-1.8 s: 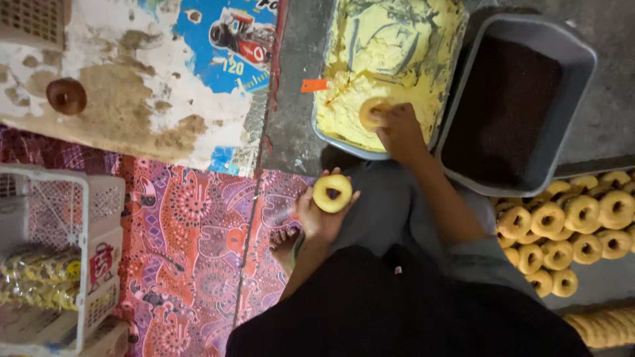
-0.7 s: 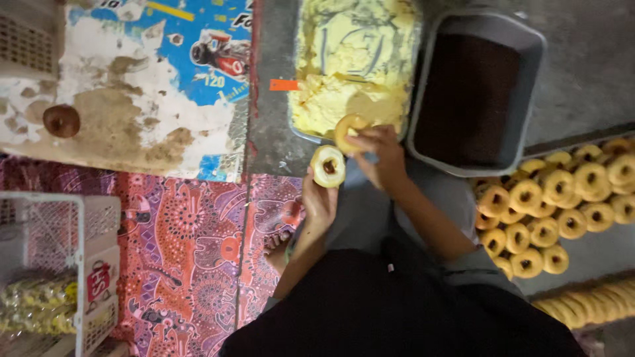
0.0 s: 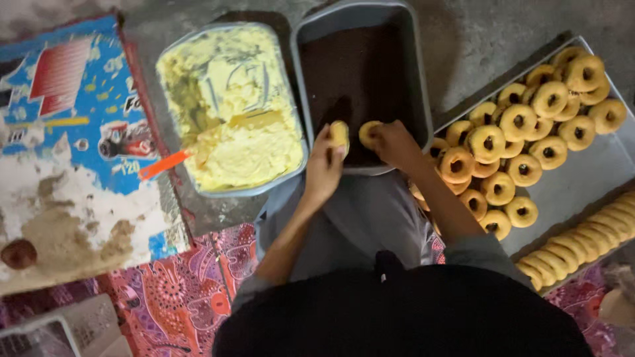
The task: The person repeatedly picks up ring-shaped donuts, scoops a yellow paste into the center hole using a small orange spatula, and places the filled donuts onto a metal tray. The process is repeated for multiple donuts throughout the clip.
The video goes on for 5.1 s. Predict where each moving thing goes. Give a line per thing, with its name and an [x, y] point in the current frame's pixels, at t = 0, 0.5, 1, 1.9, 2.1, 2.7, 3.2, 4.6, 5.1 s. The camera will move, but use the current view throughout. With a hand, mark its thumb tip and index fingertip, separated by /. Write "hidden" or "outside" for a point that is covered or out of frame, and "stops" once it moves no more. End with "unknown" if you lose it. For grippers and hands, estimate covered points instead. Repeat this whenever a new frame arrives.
ring donut: [339, 136] [357, 142] [503, 157] hidden hidden hidden hidden hidden hidden
ring donut: [372, 135] [378, 124] [527, 154] [510, 165] stops
ring donut: hidden hidden hidden [474, 245] [368, 219] [239, 239] [227, 195] [310, 126] [317, 124]
ring donut: hidden hidden hidden [490, 250] [382, 225] [248, 225] [203, 152] [338, 128] [323, 106]
left hand: [335, 150]/[333, 141] [339, 138]/[353, 132] [315, 142]/[304, 126] [335, 183]/[336, 171] [351, 211]/[369, 199] [231, 244]/[226, 232] [207, 204]/[220, 186] [310, 136]/[304, 132] [307, 122]/[320, 115]
right hand: [373, 137]/[374, 128] [380, 149]/[383, 135] [504, 164]/[509, 158] [457, 246]/[478, 239] [381, 251]/[396, 239] [264, 208]/[262, 200] [225, 172]/[215, 163] [340, 135]/[345, 128] [339, 125]/[345, 105]

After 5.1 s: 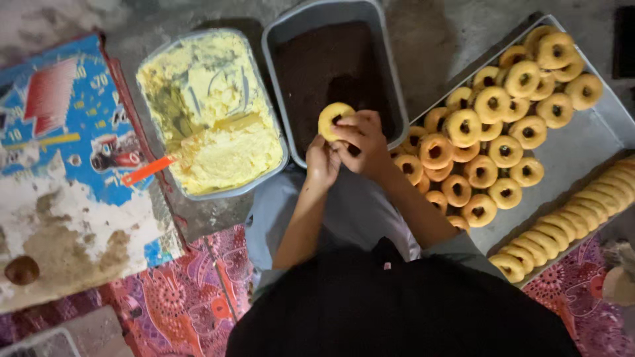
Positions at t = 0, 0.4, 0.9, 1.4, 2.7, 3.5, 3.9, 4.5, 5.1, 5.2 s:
ring donut: [332, 134] [458, 100] hidden hidden hidden hidden hidden hidden hidden hidden
ring donut: [337, 120] [476, 100] [557, 112] [554, 149] stops
ring donut: [507, 268] [507, 268] [507, 268] [507, 268] [497, 233] [231, 262] [204, 231] [207, 216] [205, 220] [212, 221]
ring donut: [518, 259] [518, 259] [518, 259] [518, 259] [514, 236] [198, 289] [158, 175] [152, 203] [163, 221] [151, 235]
left hand: [322, 131]/[334, 123] [351, 108]/[336, 88] [346, 90]/[339, 83] [334, 97]/[327, 95] [335, 215]/[344, 210] [232, 234]/[243, 219] [209, 222]/[217, 207] [210, 212]/[223, 194] stops
right hand: [355, 135]/[359, 115] [472, 119]/[480, 104] [566, 102]/[560, 97] [362, 109]/[356, 100] [496, 227]/[511, 224] [245, 246]/[240, 240] [223, 176]/[215, 168] [226, 194]/[216, 191] [232, 206]/[219, 201] [227, 202]/[211, 199]

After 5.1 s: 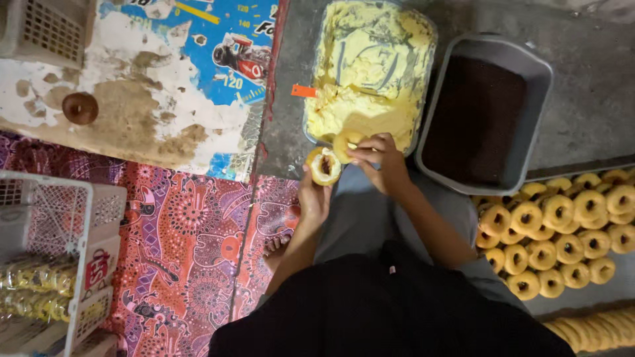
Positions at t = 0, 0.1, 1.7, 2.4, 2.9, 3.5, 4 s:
ring donut: [323, 166] [332, 170] [584, 174] hidden hidden hidden hidden
ring donut: [349, 146] [336, 152] [603, 178] outside stops
ring donut: [556, 311] [556, 311] [556, 311] [556, 311] [454, 216] [319, 171] [341, 152]
ring donut: [567, 307] [567, 307] [567, 307] [567, 307] [492, 233] [341, 147] [337, 87]
left hand: [305, 163]/[322, 151] [312, 163]/[327, 152] [447, 120]/[444, 95] [440, 129]/[437, 120] [453, 196]/[468, 200] [297, 159]/[318, 153] [339, 159]/[332, 144]
right hand: [351, 167]/[347, 156] [351, 162]/[345, 151] [546, 194]/[539, 181] [543, 249]/[580, 249] [440, 234]/[449, 229] [345, 163]/[339, 143] [345, 114]/[338, 103]

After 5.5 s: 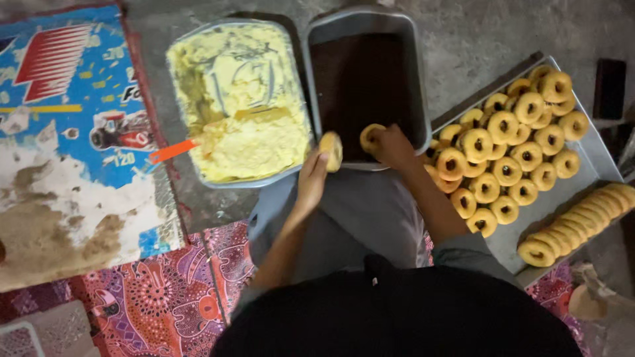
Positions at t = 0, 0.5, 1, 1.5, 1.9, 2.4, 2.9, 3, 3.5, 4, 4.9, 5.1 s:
ring donut: [330, 152] [344, 124] [464, 109] hidden hidden hidden hidden hidden hidden hidden hidden hidden
ring donut: [373, 138] [382, 111] [484, 105] [574, 107] [543, 105] [539, 87] [604, 96] [617, 89] [611, 128] stops
ring donut: [536, 253] [536, 253] [536, 253] [536, 253] [536, 253] [536, 253] [536, 253] [536, 253] [536, 253] [520, 188] [214, 243] [206, 226]
ring donut: [547, 244] [547, 244] [547, 244] [547, 244] [547, 244] [547, 244] [547, 244] [547, 244] [547, 244] [528, 190] [204, 173] [211, 165]
left hand: [323, 156]/[326, 147] [325, 127]/[336, 122] [348, 116]/[341, 104] [311, 126]/[306, 117] [351, 111]/[350, 101] [270, 143]/[266, 134] [251, 157]/[245, 148] [245, 161]/[238, 153] [251, 148]/[246, 139] [361, 168]/[374, 164] [217, 222]/[238, 205] [210, 217]/[234, 196]
right hand: [367, 141]/[368, 133] [374, 131]/[381, 114] [477, 116]/[468, 109] [566, 110]/[569, 114] [536, 108]/[548, 113] [550, 165]/[545, 160] [566, 112]/[559, 110] [565, 108]/[557, 106] [554, 133]/[554, 135] [479, 194]/[490, 185] [245, 174]/[233, 159] [250, 173]/[237, 160]

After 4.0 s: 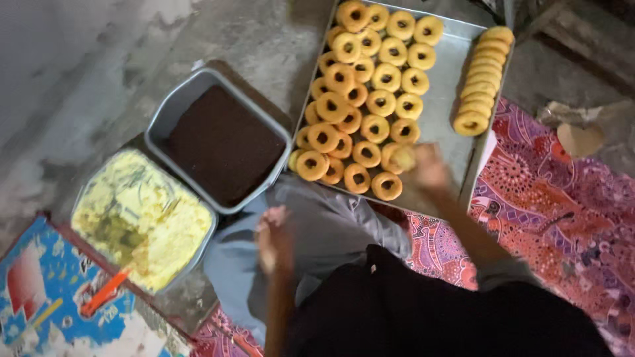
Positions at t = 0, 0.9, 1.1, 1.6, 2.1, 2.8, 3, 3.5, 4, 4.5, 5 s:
ring donut: [399, 159] [196, 334] [190, 325] [192, 319] [190, 323] [220, 249] [222, 203] [211, 209] [388, 160] hidden hidden
ring donut: [407, 156] [154, 292] [162, 282] [162, 299] [167, 295] [239, 188] [252, 163] [217, 193] [399, 152] [408, 193] [408, 193]
ring donut: [470, 124] [470, 124] [470, 124] [470, 124] [470, 124] [470, 124] [470, 124] [470, 124] [470, 124] [470, 124] [364, 150]
ring donut: [474, 111] [474, 111] [474, 111] [474, 111] [474, 111] [474, 111] [474, 111] [474, 111] [474, 111] [474, 111] [369, 146]
left hand: [266, 225]/[278, 213] [199, 327]/[209, 304] [196, 324]/[205, 297] [205, 312]/[203, 295] [201, 319]/[201, 296] [229, 244]/[233, 231] [237, 207]/[230, 198] [229, 196]/[233, 189] [222, 212]/[220, 203] [209, 242]/[208, 236] [254, 221]/[265, 206]
right hand: [400, 170]/[404, 155] [191, 282]/[174, 277] [197, 277]/[181, 275] [193, 293]/[174, 290] [194, 297]/[176, 296] [251, 194]/[243, 185] [261, 166]/[256, 156] [235, 194]/[226, 177] [397, 164]/[399, 152] [437, 154]/[454, 138] [361, 169]/[369, 149]

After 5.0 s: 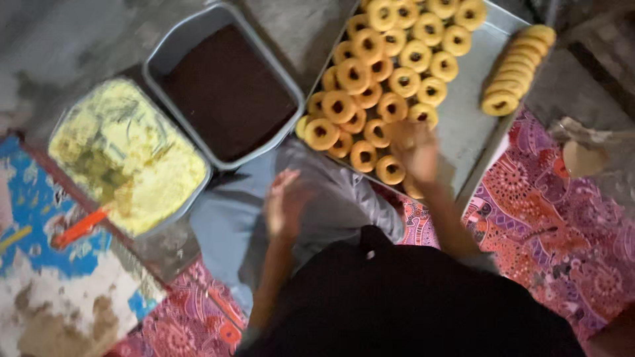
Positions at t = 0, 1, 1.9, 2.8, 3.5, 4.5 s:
ring donut: [399, 136] [189, 280] [161, 286] [232, 199] [244, 168] [433, 222]
ring donut: [409, 133] [120, 258] [124, 311] [231, 142] [212, 162] [438, 214]
left hand: [275, 189]/[286, 176] [189, 282]/[196, 260] [175, 281]/[175, 259] [235, 201]/[239, 187] [258, 168]/[264, 158] [254, 176]/[242, 165]
right hand: [387, 155]/[399, 136] [175, 231]/[157, 227] [190, 275]/[167, 275] [264, 146]/[255, 135] [269, 162]/[258, 149] [440, 224]/[422, 200]

